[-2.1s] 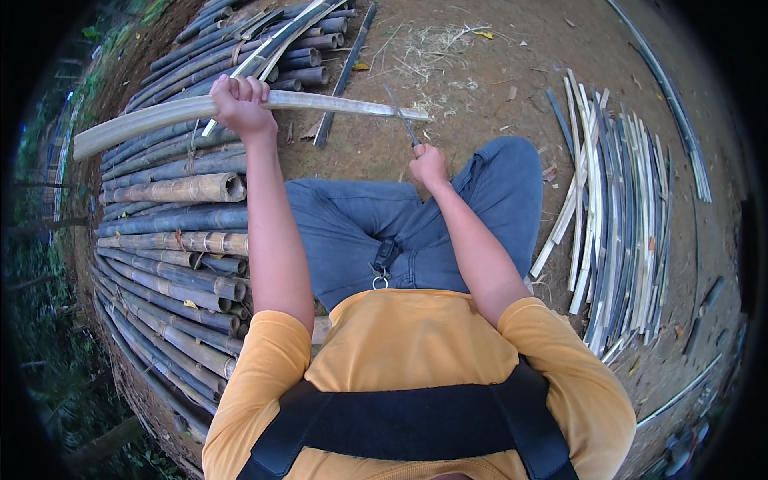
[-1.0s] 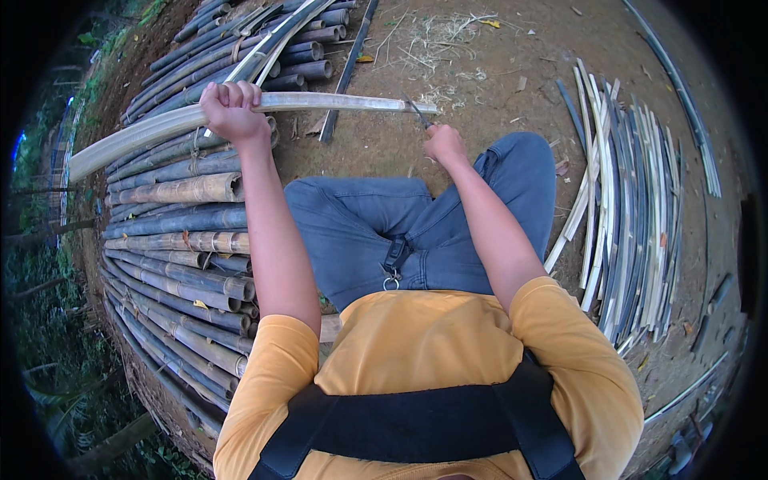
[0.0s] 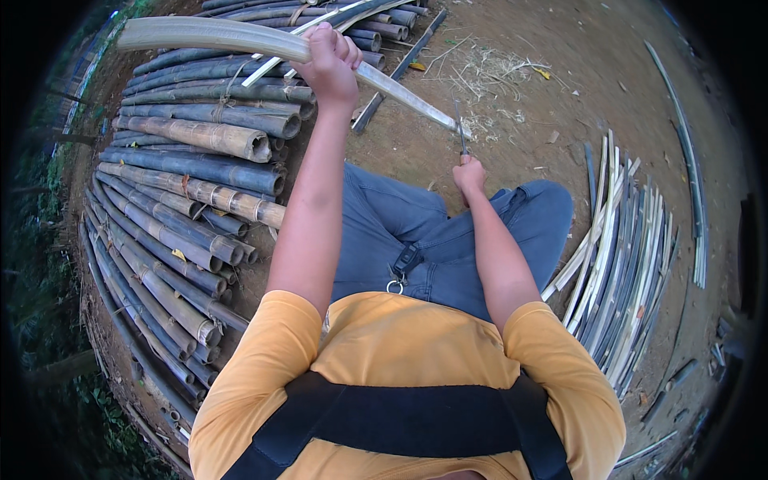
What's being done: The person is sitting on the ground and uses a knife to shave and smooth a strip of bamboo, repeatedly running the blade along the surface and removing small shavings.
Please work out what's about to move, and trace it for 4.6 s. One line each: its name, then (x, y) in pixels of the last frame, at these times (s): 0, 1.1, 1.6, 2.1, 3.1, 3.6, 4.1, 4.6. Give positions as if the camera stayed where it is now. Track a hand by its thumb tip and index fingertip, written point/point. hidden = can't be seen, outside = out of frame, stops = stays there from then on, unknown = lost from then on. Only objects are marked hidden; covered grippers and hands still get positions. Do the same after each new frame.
long pale bamboo strip: (365, 73) (370, 64) (368, 65) (364, 62) stops
long knife with wooden handle: (462, 136) (470, 141) (456, 146) (456, 146) (463, 141) (459, 134) (439, 123) (441, 120)
left hand: (324, 26)/(327, 50) (310, 8)/(326, 30) (307, 10)/(327, 31) (306, 11)/(321, 33) (315, 5)/(334, 13) (319, 10)/(329, 33) (326, 10)/(327, 34) (333, 9)/(332, 36)
right hand: (461, 160)/(464, 163) (460, 166)/(464, 168) (457, 165)/(459, 170) (453, 163)/(456, 166) (453, 167)/(456, 171) (451, 161)/(455, 164) (436, 164)/(444, 165) (446, 167)/(453, 167)

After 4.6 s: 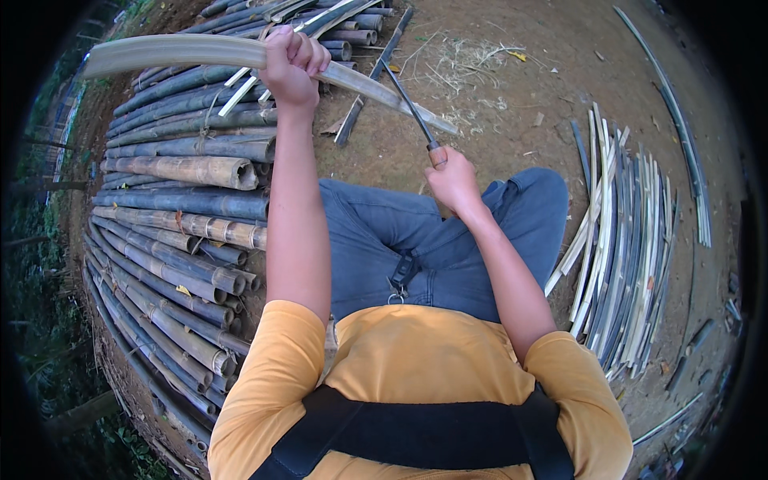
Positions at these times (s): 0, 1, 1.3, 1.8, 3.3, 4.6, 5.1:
long pale bamboo strip: (332, 73) (356, 67) (324, 75) (342, 75) (375, 73) (334, 85) (339, 91)
long knife with wooden handle: (421, 122) (421, 125) (392, 126) (428, 131) (442, 142) (431, 133) (417, 129)
left hand: (287, 29)/(291, 57) (310, 12)/(316, 41) (268, 32)/(280, 48) (285, 22)/(297, 41) (325, 13)/(335, 40) (287, 40)/(292, 68) (294, 45)/(297, 75)
right hand: (433, 170)/(440, 168) (419, 175)/(428, 175) (409, 172)/(416, 168) (431, 171)/(438, 172) (444, 181)/(451, 178) (446, 175)/(450, 172) (434, 175)/(440, 170)

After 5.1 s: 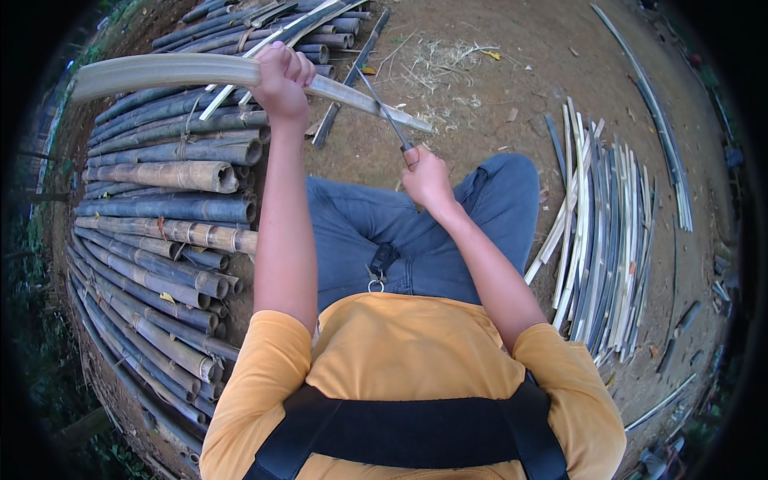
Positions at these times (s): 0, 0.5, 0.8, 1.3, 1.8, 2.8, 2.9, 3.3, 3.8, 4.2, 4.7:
long pale bamboo strip: (319, 85) (351, 83) (349, 85) (344, 76) (327, 72) (318, 80) (323, 80) (338, 78) (318, 87) (292, 96) (289, 103)
long knife with wooden handle: (394, 125) (406, 127) (419, 130) (406, 122) (422, 136) (405, 121) (401, 120) (412, 120) (424, 122) (384, 110) (365, 133)
left hand: (278, 42)/(280, 71) (315, 29)/(316, 60) (316, 35)/(313, 66) (309, 28)/(306, 58) (285, 31)/(286, 59) (276, 40)/(279, 66) (279, 41)/(282, 68) (297, 35)/(297, 63) (257, 47)/(276, 67) (231, 69)/(247, 84) (227, 75)/(244, 89)
right hand: (411, 168)/(417, 164) (412, 174)/(418, 171) (423, 173)/(430, 172) (417, 164)/(421, 164) (424, 163)/(428, 163) (422, 155)/(425, 154) (418, 156)/(420, 156) (421, 158)/(424, 158) (421, 159)/(426, 159) (395, 167)/(404, 162) (388, 179)/(395, 174)

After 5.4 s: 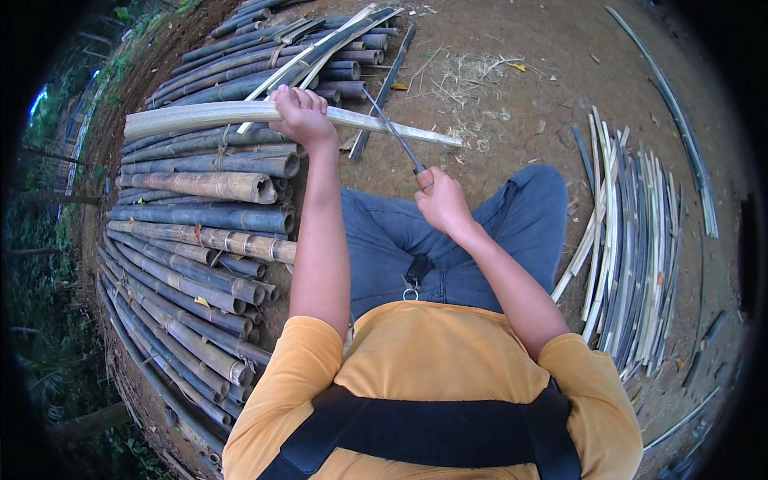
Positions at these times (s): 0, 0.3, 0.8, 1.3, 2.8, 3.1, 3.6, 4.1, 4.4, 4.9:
long pale bamboo strip: (337, 115) (344, 113) (361, 110) (355, 114) (341, 122) (338, 124) (348, 116) (330, 120) (326, 120) (323, 109)
long knife with wooden handle: (402, 143) (409, 143) (412, 145) (423, 144) (408, 148) (417, 150) (435, 158) (428, 158) (427, 157) (435, 149)
left hand: (281, 86)/(293, 102) (289, 80)/(300, 91) (307, 73)/(318, 92) (302, 78)/(314, 96) (283, 93)/(295, 107) (280, 97)/(293, 111) (288, 87)/(305, 105) (272, 93)/(289, 110) (269, 95)/(285, 111) (267, 82)/(284, 99)
right hand: (423, 190)/(431, 186) (427, 186)/(433, 182) (429, 194)/(437, 191) (434, 190)/(441, 187) (433, 187)/(437, 190) (435, 189)/(439, 189) (446, 192)/(449, 193) (439, 193)/(443, 194) (441, 188)/(446, 188) (447, 174)/(450, 177)

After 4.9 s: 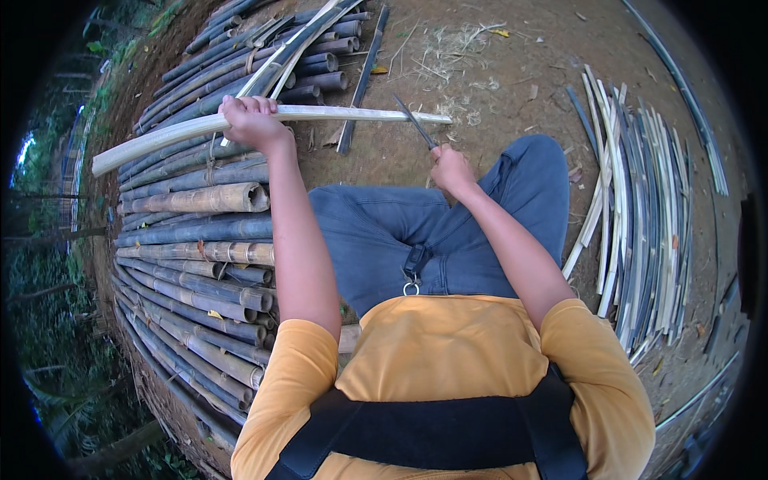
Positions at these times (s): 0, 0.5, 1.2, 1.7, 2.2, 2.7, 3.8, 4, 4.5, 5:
long pale bamboo strip: (288, 113) (288, 112) (291, 105) (300, 96) (302, 94) (302, 95) (301, 97) (299, 100) (296, 105) (291, 101)
long knife with wooden handle: (421, 131) (421, 127) (408, 128) (431, 125) (438, 132) (430, 125) (444, 131) (447, 123) (430, 130) (422, 129)
left hand: (226, 98)/(246, 111) (227, 97)/(246, 111) (232, 88)/(247, 100) (238, 77)/(253, 89) (239, 71)/(257, 86) (239, 71)/(256, 87) (239, 76)/(253, 88) (237, 81)/(251, 92) (233, 88)/(252, 102) (228, 88)/(245, 102)

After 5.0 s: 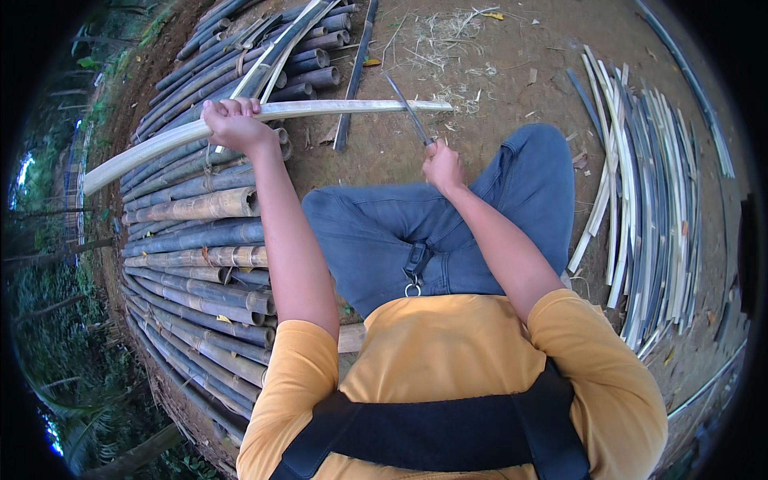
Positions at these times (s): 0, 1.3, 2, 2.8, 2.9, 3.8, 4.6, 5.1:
long knife with wooden handle: (416, 122) (413, 123) (411, 126) (417, 120) (424, 120) (424, 118) (423, 101) (425, 116)
left hand: (207, 105)/(226, 117) (206, 107)/(226, 117) (210, 102)/(226, 113) (210, 101)/(230, 114) (209, 96)/(231, 110) (212, 92)/(231, 104) stops

